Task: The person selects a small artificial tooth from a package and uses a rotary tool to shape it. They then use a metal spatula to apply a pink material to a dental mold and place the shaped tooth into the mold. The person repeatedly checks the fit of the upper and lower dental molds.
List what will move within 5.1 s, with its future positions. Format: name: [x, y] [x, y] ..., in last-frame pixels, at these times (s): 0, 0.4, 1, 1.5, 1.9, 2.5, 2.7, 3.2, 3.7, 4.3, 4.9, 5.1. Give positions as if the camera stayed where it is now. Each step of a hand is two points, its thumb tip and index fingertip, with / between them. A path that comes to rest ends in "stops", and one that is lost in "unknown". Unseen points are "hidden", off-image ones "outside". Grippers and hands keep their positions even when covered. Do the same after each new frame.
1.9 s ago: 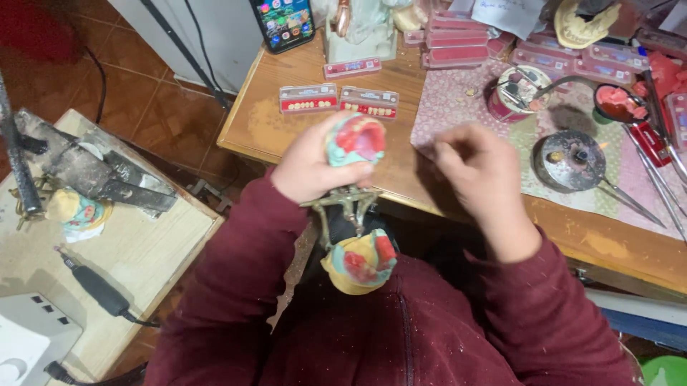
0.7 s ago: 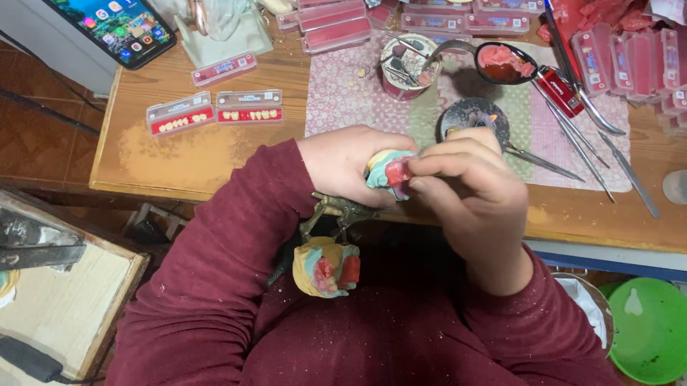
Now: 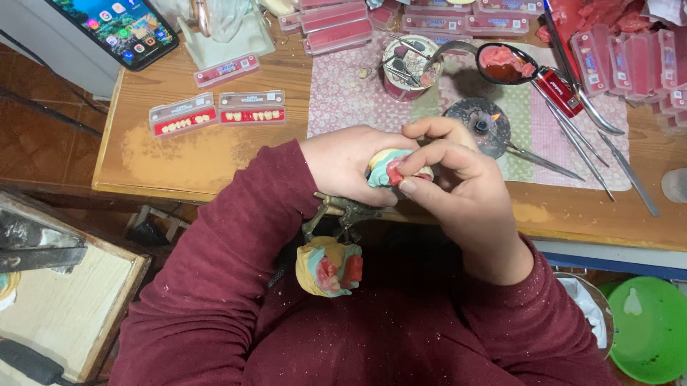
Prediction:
hinged articulator with upper and lower dental molds: [352, 212] [351, 212] [351, 211] [351, 208] [352, 209] [352, 210] [352, 210] [352, 211] [352, 182] [391, 210] [400, 193] [403, 193]
left hand: [390, 207]/[419, 171] [390, 207]/[420, 169] [389, 204]/[416, 173] [392, 201]/[411, 170] [391, 200]/[408, 171] [390, 200]/[405, 172] [389, 202]/[404, 174] [389, 201]/[407, 173] [369, 146]/[378, 86] [384, 169]/[434, 150] [394, 164]/[437, 118] [369, 188]/[401, 136]
right hand: [404, 186]/[404, 173] [407, 185]/[405, 172] [405, 183]/[402, 172] [402, 178]/[405, 163] [403, 170]/[404, 163] [403, 172]/[403, 161] [404, 172]/[403, 163] [403, 172]/[402, 163] [386, 218]/[427, 169] [381, 271]/[420, 121] [398, 258]/[415, 137] [391, 254]/[423, 136]

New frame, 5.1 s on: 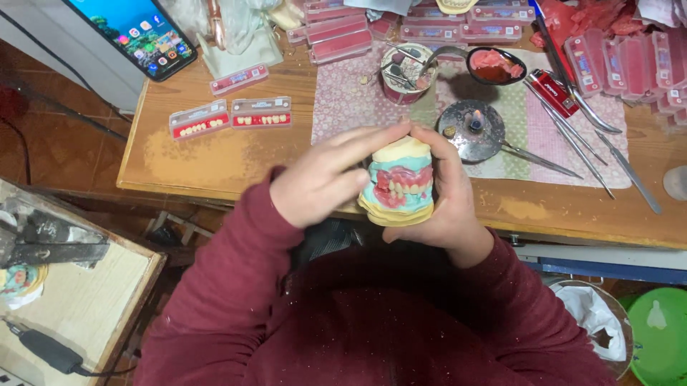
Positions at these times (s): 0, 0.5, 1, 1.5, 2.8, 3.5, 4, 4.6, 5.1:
hinged articulator with upper and lower dental molds: [400, 184] [399, 183] [397, 184] [376, 140] [392, 131] [352, 129] [350, 128] [355, 130] [347, 133]
metal wax spatula: [541, 161] [541, 161] [541, 161] [541, 161] [541, 161] [551, 154] [635, 119] [580, 106] [481, 171]
left hand: [367, 178]/[397, 129] [387, 180]/[401, 132] [383, 156]/[406, 114] [350, 123]/[364, 78] [368, 119]/[384, 77] [355, 107]/[333, 72] [352, 110]/[322, 67] [353, 114]/[322, 82] [343, 113]/[310, 69]
right hand: [391, 244]/[421, 133] [382, 239]/[413, 130] [391, 232]/[407, 130] [379, 186]/[396, 139] [442, 171]/[452, 168] [567, 165]/[568, 169] [618, 110]/[615, 102] [597, 100]/[577, 98] [504, 176]/[488, 168]

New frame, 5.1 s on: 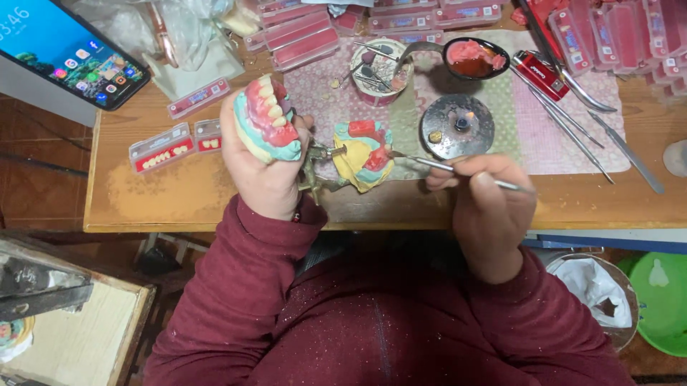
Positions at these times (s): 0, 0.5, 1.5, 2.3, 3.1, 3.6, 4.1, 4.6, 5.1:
metal wax spatula: [459, 172] [445, 190] [442, 185] [440, 206] [452, 201] [451, 199] [532, 139] [569, 118] [524, 147]
left hand: [304, 129]/[260, 87] [298, 130]/[254, 82] [297, 132]/[257, 95] [294, 130]/[255, 89] [282, 123]/[255, 87] [283, 124]/[258, 88] [288, 124]/[257, 81] [312, 131]/[280, 94] [312, 127]/[289, 96]
right hand: [483, 177]/[466, 170] [458, 196]/[443, 189] [460, 192]/[444, 185] [450, 218]/[437, 205] [462, 204]/[451, 200] [460, 205]/[449, 201] [546, 145]/[532, 140] [580, 125]/[562, 117] [534, 150]/[535, 151]

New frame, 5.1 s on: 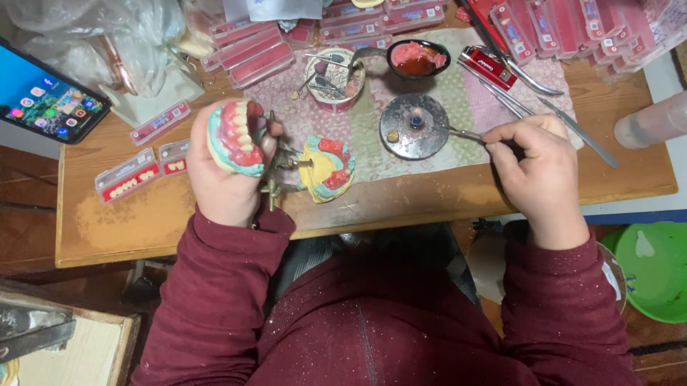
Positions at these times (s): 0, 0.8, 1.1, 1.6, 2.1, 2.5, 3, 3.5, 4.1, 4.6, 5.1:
small artificial tooth: hidden hidden hidden hidden [446, 169] [400, 175] [340, 184] [334, 190] stops
right hand: [492, 141]/[493, 142] [390, 178]/[388, 168] [425, 172]/[425, 167] [430, 168]/[438, 159] [455, 160]/[456, 158] [397, 197]/[391, 186] [339, 188]/[336, 174] [337, 187]/[337, 178] [335, 198]/[331, 183] [335, 195]/[328, 182] [331, 195]/[335, 185]

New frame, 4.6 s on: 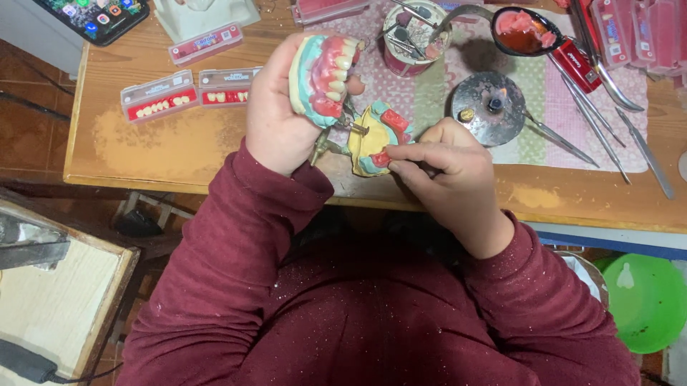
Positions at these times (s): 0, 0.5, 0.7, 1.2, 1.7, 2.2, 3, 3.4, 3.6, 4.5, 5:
hinged articulator with upper and lower dental molds: [347, 118] [347, 115] [347, 117] [347, 116] [347, 117] [347, 119] [340, 115] [345, 128] [376, 135] [410, 158] [415, 163]
small artificial tooth: [392, 158] [396, 156] [395, 157] [395, 157] [394, 156] [394, 156] [392, 155] [386, 199] [382, 184] [405, 163] hidden
left hand: [342, 85]/[340, 46] [345, 84]/[338, 54] [343, 88]/[340, 48] [346, 87]/[342, 47] [344, 91]/[340, 48] [344, 92]/[338, 47] [339, 83]/[333, 46] [348, 84]/[341, 34] [384, 87]/[385, 57] [378, 125]/[423, 83] [403, 155]/[425, 98]
right hand: [393, 163]/[393, 147] [391, 162]/[400, 151] [393, 160]/[399, 152] [393, 163]/[399, 153] [394, 164]/[397, 153] [391, 168]/[396, 148] [394, 171]/[396, 139] [382, 215]/[406, 109] [376, 225]/[433, 79] [402, 229]/[432, 96] [397, 228]/[435, 103]

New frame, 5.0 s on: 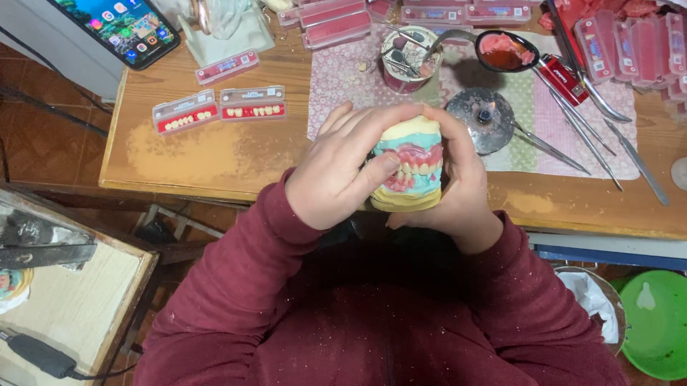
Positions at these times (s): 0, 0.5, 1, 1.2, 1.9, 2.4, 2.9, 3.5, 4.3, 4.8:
hinged articulator with upper and lower dental molds: [409, 166] [411, 170] [411, 170] [412, 170] [407, 169] [407, 173] [406, 175] [404, 175] [402, 176] [397, 179]
left hand: [396, 158]/[414, 108] [399, 166]/[414, 111] [398, 167]/[417, 113] [397, 170]/[419, 111] [387, 173]/[412, 114] [390, 180]/[416, 120] [391, 182]/[412, 124] [380, 187]/[408, 119] [387, 183]/[407, 131] [381, 188]/[401, 135]
right hand: [394, 227]/[429, 114] [390, 229]/[433, 117] [389, 227]/[432, 118] [388, 227]/[434, 119] [381, 226]/[429, 113] [376, 227]/[429, 117] [375, 226]/[427, 120] [378, 229]/[425, 120] [370, 222]/[424, 121] [367, 226]/[417, 125]

